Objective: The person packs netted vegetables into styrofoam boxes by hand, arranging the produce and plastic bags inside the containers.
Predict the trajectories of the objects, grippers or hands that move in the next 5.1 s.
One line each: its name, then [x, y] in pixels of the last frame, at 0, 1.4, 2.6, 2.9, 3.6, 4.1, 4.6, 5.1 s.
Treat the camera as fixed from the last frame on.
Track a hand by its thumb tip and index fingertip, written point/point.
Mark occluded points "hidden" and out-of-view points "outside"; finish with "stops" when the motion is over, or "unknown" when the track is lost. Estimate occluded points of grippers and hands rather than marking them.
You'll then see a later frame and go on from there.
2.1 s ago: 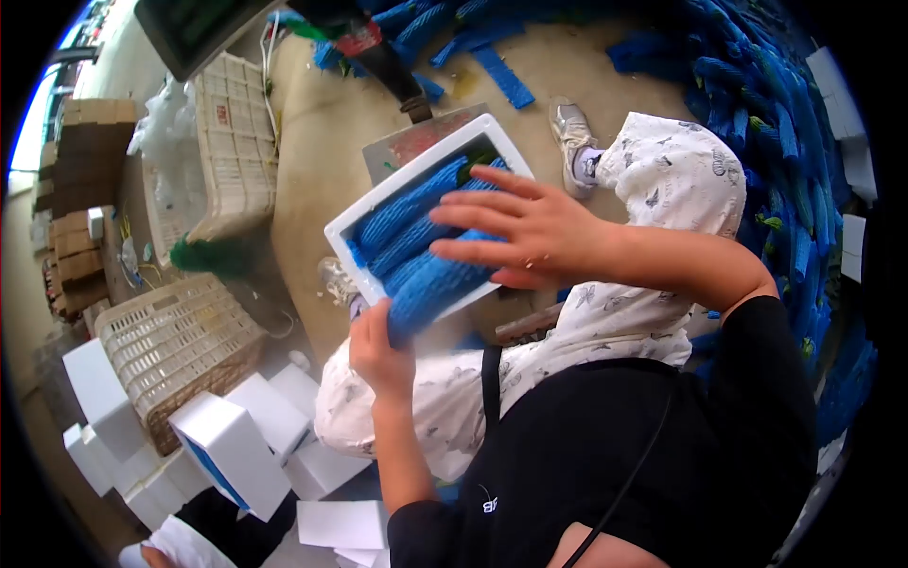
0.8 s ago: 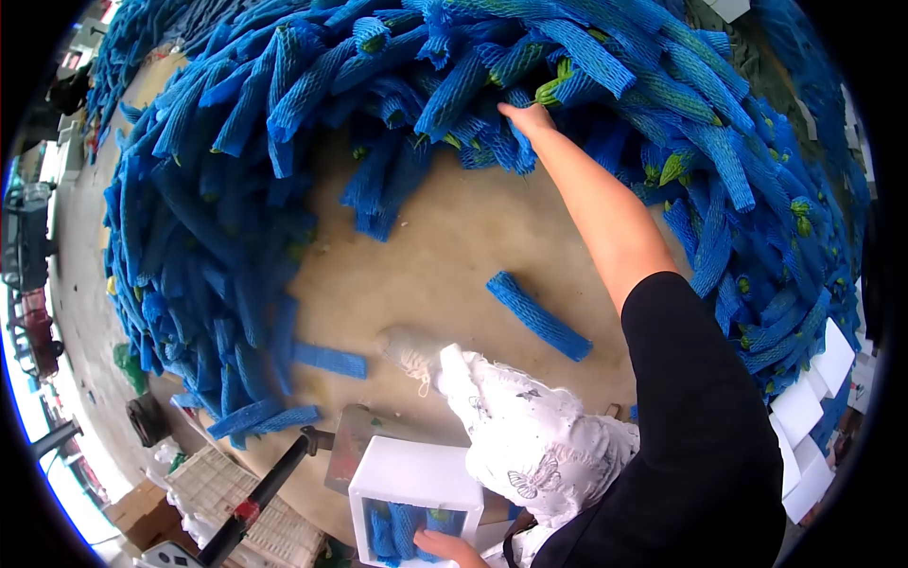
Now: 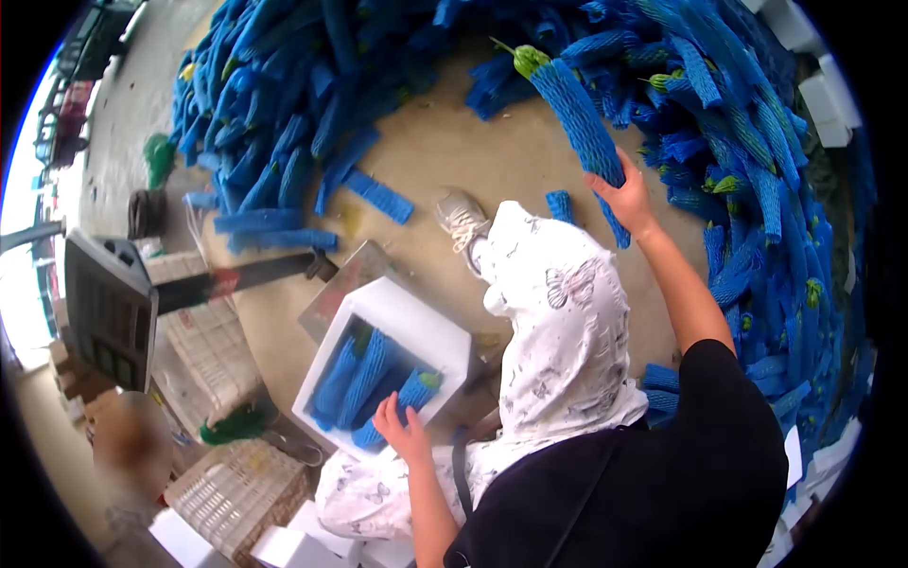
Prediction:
white styrofoam box: [383, 369] [383, 369] [383, 369] [383, 369] [379, 362] [262, 539] outside outside
white styrofoam box: [323, 529] [323, 529] [323, 529] [323, 529] [323, 529] [323, 529] [323, 529] [374, 525]
gourd in blue foam net: [582, 131] [599, 205] [338, 451] [338, 451] [414, 381] [299, 538] hidden hidden
left hand: [411, 407]/[395, 395] [398, 402]/[380, 390] [320, 470]/[320, 474] [326, 465]/[320, 465] [364, 431]/[343, 424] [287, 564]/[277, 566] outside outside
right hand: [587, 176]/[594, 157] [601, 250]/[609, 227] [342, 421]/[342, 415] [351, 430]/[354, 427] [435, 297]/[427, 267] [257, 484]/[253, 468] outside [367, 512]/[363, 520]

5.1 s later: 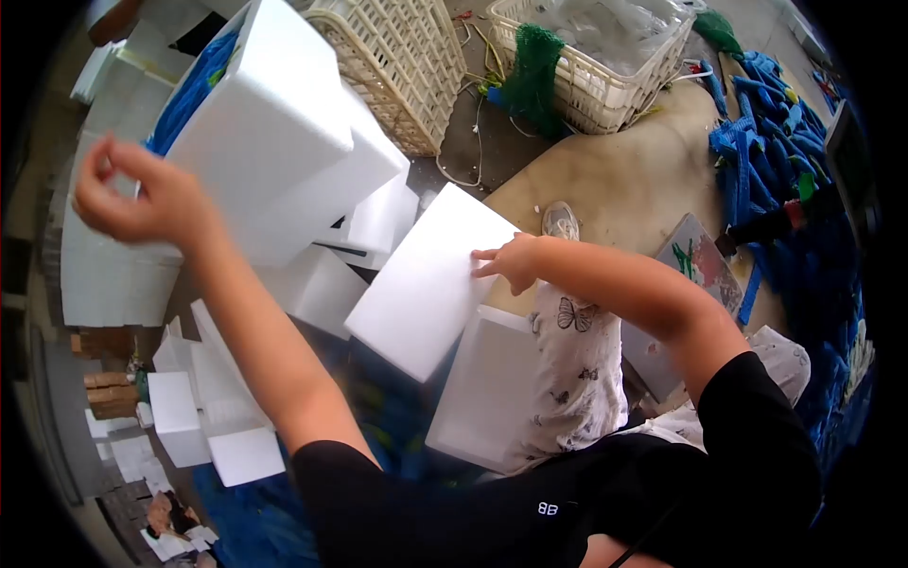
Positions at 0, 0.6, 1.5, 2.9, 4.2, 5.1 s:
white styrofoam box: [430, 281] [615, 108] [668, 354] [673, 305] [610, 302] [636, 307]
clear plastic bag: hidden hidden [574, 22] [667, 309] hidden hidden
left hand: [137, 132]/[120, 128] [668, 225]/[686, 186] [576, 18]/[560, 15] [700, 304]/[700, 293] [681, 287]/[674, 275] [706, 312]/[697, 283]
right hand: [516, 293]/[470, 275] [842, 285]/[841, 236] [726, 359]/[728, 362] [747, 323]/[746, 330] [786, 308]/[798, 303] [744, 383]/[763, 382]

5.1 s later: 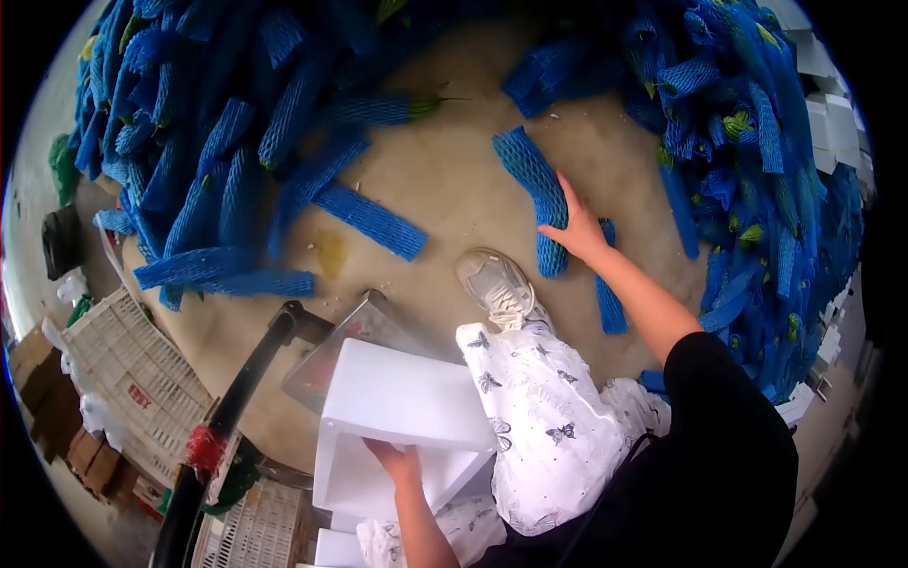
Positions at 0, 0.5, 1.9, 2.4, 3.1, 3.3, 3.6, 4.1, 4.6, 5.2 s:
white styrofoam box: [404, 426] [387, 420] [386, 419] [386, 423] [388, 440] [386, 434] [387, 435] [392, 417] [393, 421] [389, 415]
gourd in blue foam net: [539, 192] [365, 540] [360, 430] [360, 430] [359, 419] [361, 420] [367, 418] [362, 428] [368, 444] [363, 424]
gourd in blue foam net: [372, 109] [372, 109] [372, 109] [372, 109] [372, 109] [372, 109] [372, 109] [372, 109] [393, 143] [430, 201]
gourd in blue foam net: hidden hidden hidden hidden hidden hidden hidden [293, 109] [292, 176] [349, 266]
empty blue foam net sleeve: [312, 177] [312, 177] [312, 177] [312, 177] [312, 177] [312, 177] [312, 177] [312, 177] [327, 184] [324, 227]
left hand: [405, 427]/[370, 417] [443, 447]/[411, 426] [380, 468]/[357, 467] [396, 435]/[371, 427] [399, 419]/[385, 413] [398, 400]/[389, 402] [400, 432]/[359, 429] [388, 421]/[343, 412] [390, 432]/[351, 414] [389, 421]/[341, 413]
right hand: [547, 229]/[564, 170] [393, 520]/[360, 524] [395, 443]/[381, 427] [418, 426]/[419, 418] [435, 450]/[433, 444] [426, 442]/[425, 438] [429, 450]/[433, 441] [381, 124]/[370, 84] [334, 115]/[325, 111] [452, 273]/[433, 237]

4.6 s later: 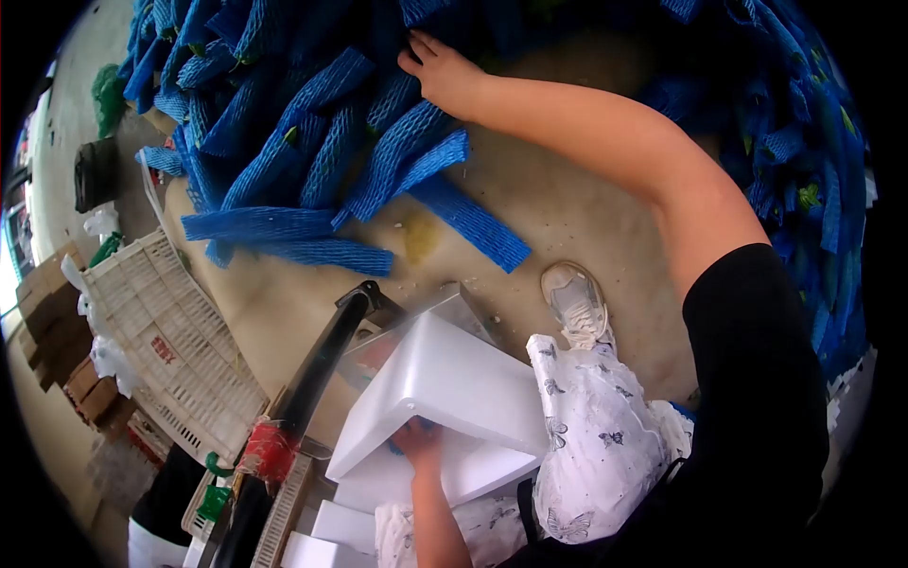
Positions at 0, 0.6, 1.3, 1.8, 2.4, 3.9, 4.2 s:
white styrofoam box: [437, 412] [435, 406] [435, 382] [435, 382] [435, 382] [438, 408] [438, 409]
gourd in blue foam net: [411, 433] [412, 414] hidden hidden hidden hidden hidden
gourd in blue foam net: [517, 147] [554, 214] [398, 506] [399, 422] [407, 388] hidden hidden
gourd in blue foam net: [397, 149] [469, 265] [419, 520] [441, 440] [420, 439] [395, 446] [394, 446]
gourd in blue foam net: hidden hidden hidden hidden hidden [541, 121] [586, 222]
empty blue foam net sleeve: [426, 163] [426, 210] [420, 205] stops
left hand: [435, 424]/[400, 401] [438, 413]/[394, 400] [429, 494]/[405, 481] [437, 454]/[410, 440] [385, 424]/[370, 420] [433, 423]/[414, 406] [430, 422]/[411, 404]
right hand: [452, 93]/[442, 87] [559, 290]/[549, 251] [398, 516]/[377, 550] [448, 402]/[415, 382] [458, 432]/[447, 425] [516, 152]/[493, 132] [580, 239]/[573, 203]

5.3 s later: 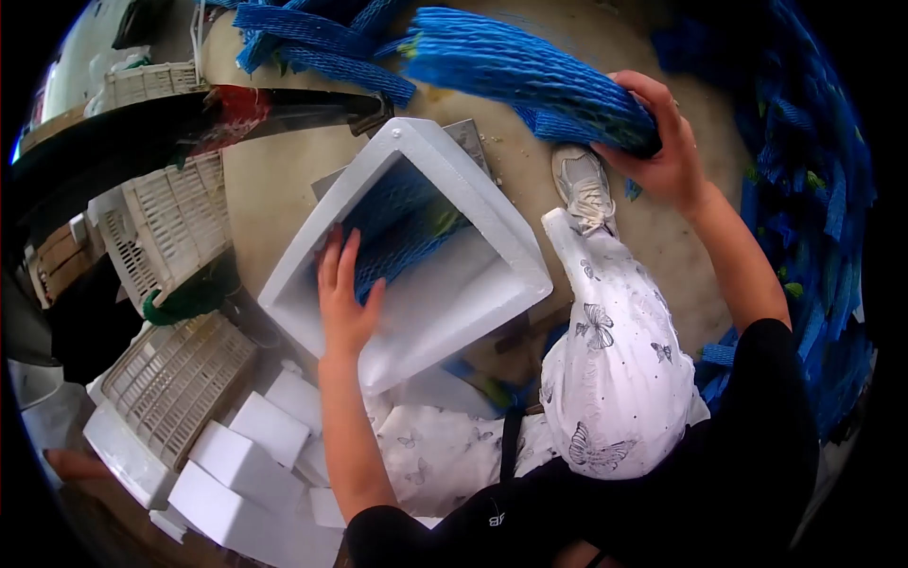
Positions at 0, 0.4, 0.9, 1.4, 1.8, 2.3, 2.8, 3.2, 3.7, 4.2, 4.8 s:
white styrofoam box: [404, 256] [397, 259] [424, 244] [416, 259] [402, 265] [433, 264] [435, 248] [425, 254] stops
gourd in blue foam net: [404, 248] [373, 271] hidden hidden hidden hidden hidden hidden hidden hidden hidden
gourd in blue foam net: [532, 78] [408, 290] [433, 263] [439, 269] [412, 284] hidden hidden hidden hidden hidden hidden
gourd in blue foam net: [567, 131] [567, 131] [567, 131] [610, 93] [451, 300] [459, 290] hidden hidden hidden hidden hidden
gourd in blue foam net: hidden hidden hidden hidden hidden [713, 43] [713, 43] [713, 43] [696, 56] [631, 129] [601, 98]
gourd in blue foam net: hidden hidden hidden hidden hidden hidden hidden hidden hidden [681, 49] [616, 116]
gourd in blue foam net: hidden hidden hidden hidden hidden [712, 56] [712, 56] [712, 56] [692, 56] [582, 113] [582, 113]
left hand: [377, 279]/[357, 234] [388, 328]/[366, 294] [420, 289]/[410, 242] [419, 295]/[407, 246] [411, 348]/[404, 344] [479, 300]/[477, 257] [467, 310]/[456, 256] [462, 312]/[450, 261] [467, 309]/[454, 256] [467, 309]/[454, 256] [467, 301]/[455, 270]
right hand: [603, 143]/[613, 84] [424, 276]/[399, 272] [479, 232]/[447, 225] [591, 145]/[616, 98] [468, 321]/[449, 303] [607, 175]/[595, 148] [729, 82]/[729, 49] [713, 66]/[713, 30] [716, 76]/[719, 42] [686, 49]/[680, 20] [671, 150]/[653, 92]

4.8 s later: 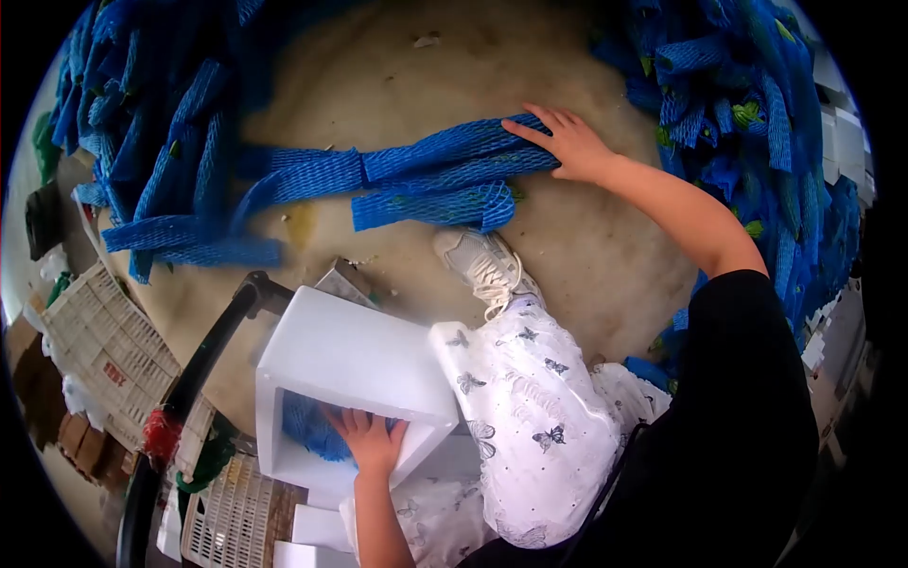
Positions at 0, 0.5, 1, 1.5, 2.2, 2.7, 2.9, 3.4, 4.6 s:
white styrofoam box: [355, 390] [337, 405] [337, 405] [340, 417] [331, 454] [322, 451] [318, 466] [318, 466] [334, 429]
gourd in blue foam net: [457, 146] [285, 335] [298, 442] [308, 426] [297, 442] [297, 442] [303, 436] [289, 445] [292, 417]
gourd in blue foam net: [475, 170] [361, 403] [331, 454] [332, 459] [319, 447] [335, 479] [343, 455] [330, 478] [320, 436]
left hand: [403, 418]/[380, 401] [391, 449]/[376, 438] [325, 468]/[284, 463] [307, 447]/[272, 440] [329, 460]/[296, 451] [286, 469]/[256, 476] [318, 442]/[288, 438] [298, 460]/[269, 456] [325, 430]/[277, 426]
right hand: [552, 171]/[505, 124] [462, 373]/[390, 362] [355, 431]/[313, 439] [321, 437]/[316, 434] [323, 440]/[305, 447] [362, 459]/[320, 463] [367, 444]/[325, 451] [345, 466]/[320, 481] [354, 450]/[330, 453]

